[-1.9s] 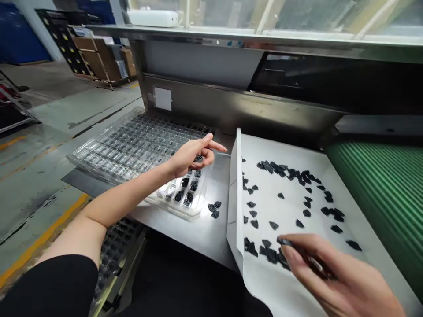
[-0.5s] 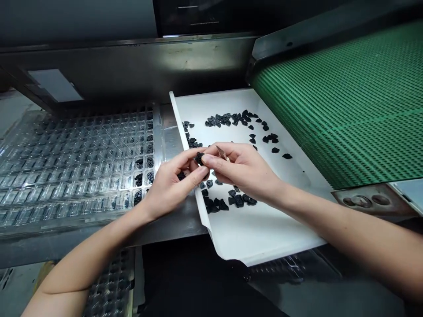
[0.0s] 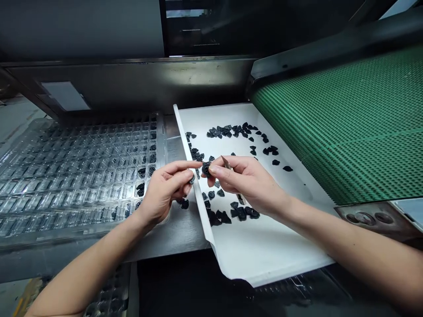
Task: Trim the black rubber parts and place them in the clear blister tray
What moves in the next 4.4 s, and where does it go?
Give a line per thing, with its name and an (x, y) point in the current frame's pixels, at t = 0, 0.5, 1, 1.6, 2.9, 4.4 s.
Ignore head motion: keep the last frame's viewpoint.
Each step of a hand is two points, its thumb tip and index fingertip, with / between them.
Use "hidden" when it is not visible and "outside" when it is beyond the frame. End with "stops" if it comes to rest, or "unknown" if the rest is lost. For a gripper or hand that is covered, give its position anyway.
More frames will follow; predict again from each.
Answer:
metal utility knife: (233, 179) (228, 183) (265, 179) (259, 180) (233, 180) (232, 177)
small black rubber part: (207, 169) (201, 178) (170, 175) (172, 179) (173, 188) (176, 195)
small black rubber part: hidden hidden (211, 195) (215, 196) (203, 182) (202, 184)
left hand: (197, 171)/(201, 166) (207, 185)/(207, 168) (183, 156)/(180, 165) (184, 161)/(186, 167) (199, 183)/(200, 184) (196, 190)/(200, 183)
right hand: (207, 167)/(212, 182) (201, 178)/(212, 189) (218, 192)/(211, 189) (221, 194)/(217, 194) (208, 187)/(205, 176) (205, 191)/(206, 184)

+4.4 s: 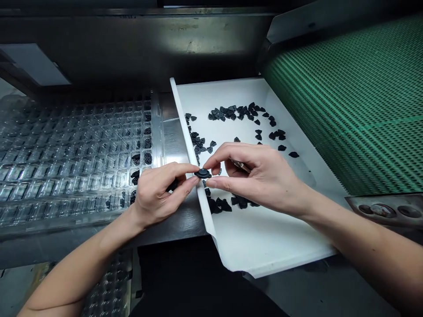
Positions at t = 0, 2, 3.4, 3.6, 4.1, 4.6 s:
metal utility knife: (239, 166) hidden (240, 179) (240, 179) (244, 166) (234, 167)
small black rubber part: hidden (216, 188) (204, 180) (204, 182) (216, 168) (213, 169)
left hand: (196, 179)/(200, 172) (168, 158)/(173, 154) (203, 185)/(204, 179) (209, 188)/(201, 181) (210, 184)/(205, 156) (209, 177)/(200, 152)
right hand: (206, 181)/(208, 173) (221, 186)/(224, 190) (209, 184)/(199, 174) (208, 183)/(202, 179) (206, 174)/(217, 162) (201, 179)/(215, 171)

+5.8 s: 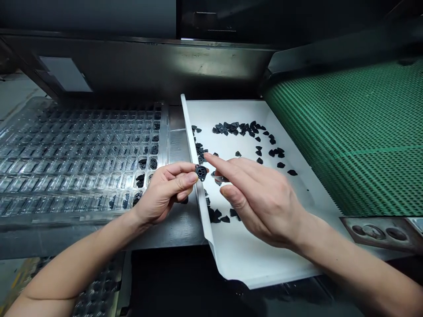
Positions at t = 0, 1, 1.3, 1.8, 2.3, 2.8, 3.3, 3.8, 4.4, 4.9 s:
metal utility knife: (221, 177) (251, 179) (251, 179) (250, 179) (252, 178) (234, 180) (239, 181) (231, 180) (223, 178) (241, 188)
small black rubber part: hidden hidden hidden hidden hidden hidden hidden hidden (68, 119) (114, 148)
small black rubber part: (201, 173) (203, 177) (202, 177) (201, 176) (201, 178) (204, 182) (135, 137) hidden hidden hidden
left hand: (202, 173)/(204, 174) (205, 179)/(208, 173) (204, 179)/(207, 176) (202, 177)/(205, 175) (204, 179)/(206, 177) (206, 183)/(208, 181) (132, 139)/(137, 133) (88, 103)/(83, 104) (79, 101)/(93, 105) (207, 175)/(210, 164)
right hand: (222, 184)/(206, 156) (217, 182)/(205, 166) (218, 182)/(205, 168) (217, 183)/(204, 166) (219, 181)/(204, 169) (217, 182)/(207, 158) (218, 180)/(207, 154) (215, 180)/(203, 163) (216, 178)/(204, 168) (218, 196)/(206, 173)

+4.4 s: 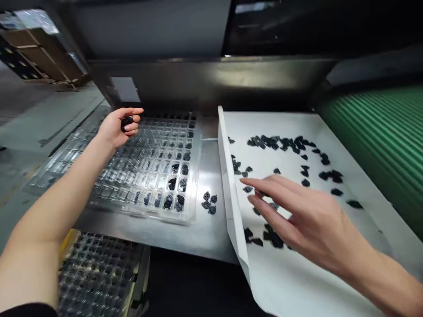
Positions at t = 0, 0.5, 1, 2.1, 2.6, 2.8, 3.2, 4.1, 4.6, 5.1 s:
metal utility knife: (268, 197) (295, 213) (312, 207) (298, 214) (298, 225) (295, 215) (294, 201) (261, 207) (255, 207) (257, 207)
small black rubber part: (126, 123) (161, 151) (241, 216) (212, 200) (217, 203) hidden hidden hidden hidden hidden
small black rubber part: hidden hidden hidden (257, 199) (251, 202) (223, 169) (226, 181) (236, 198) stops
left hand: (136, 109)/(144, 113) (255, 192)/(252, 179) (268, 190)/(270, 192) (247, 209)/(247, 180) (250, 204)/(250, 188) (225, 171)/(229, 167) (228, 179)/(232, 180) (231, 196)/(245, 199) (229, 197)/(243, 200) (230, 197)/(243, 203)
right hand: (258, 196)/(244, 182) (266, 216)/(254, 190) (270, 217)/(264, 198) (266, 198)/(256, 196) (264, 211)/(257, 213) (269, 191)/(250, 193) (286, 182)/(256, 167) (251, 207)/(238, 185) (253, 208)/(236, 189) (255, 209)/(238, 190)

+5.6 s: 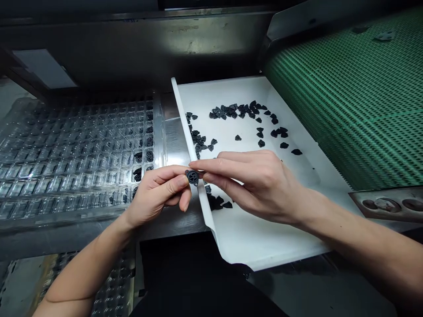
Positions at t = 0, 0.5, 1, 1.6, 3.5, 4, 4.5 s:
metal utility knife: (211, 174) (222, 168) (239, 167) (380, 25) hidden hidden (318, 176)
small black rubber part: (192, 177) (198, 180) (189, 174) (192, 170) (31, 107) hidden hidden
small black rubber part: hidden hidden hidden (370, 29) hidden hidden (272, 173)
left hand: (188, 174)/(202, 176) (192, 181)/(205, 176) (188, 174)/(194, 168) (190, 173)/(197, 166) (34, 114)/(39, 109) (65, 89)/(62, 91) (226, 173)/(225, 152)
right hand: (210, 175)/(193, 162) (203, 174)/(194, 163) (227, 170)/(213, 154) (349, 35)/(373, 33) unknown

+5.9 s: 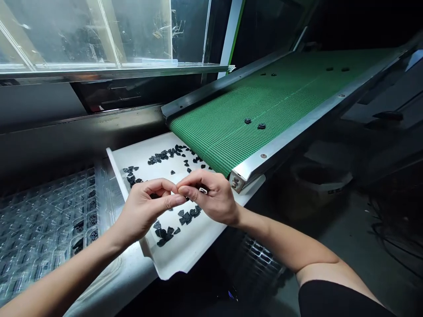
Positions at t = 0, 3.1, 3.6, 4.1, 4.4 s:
metal utility knife: (203, 189) hidden hidden hidden (109, 204)

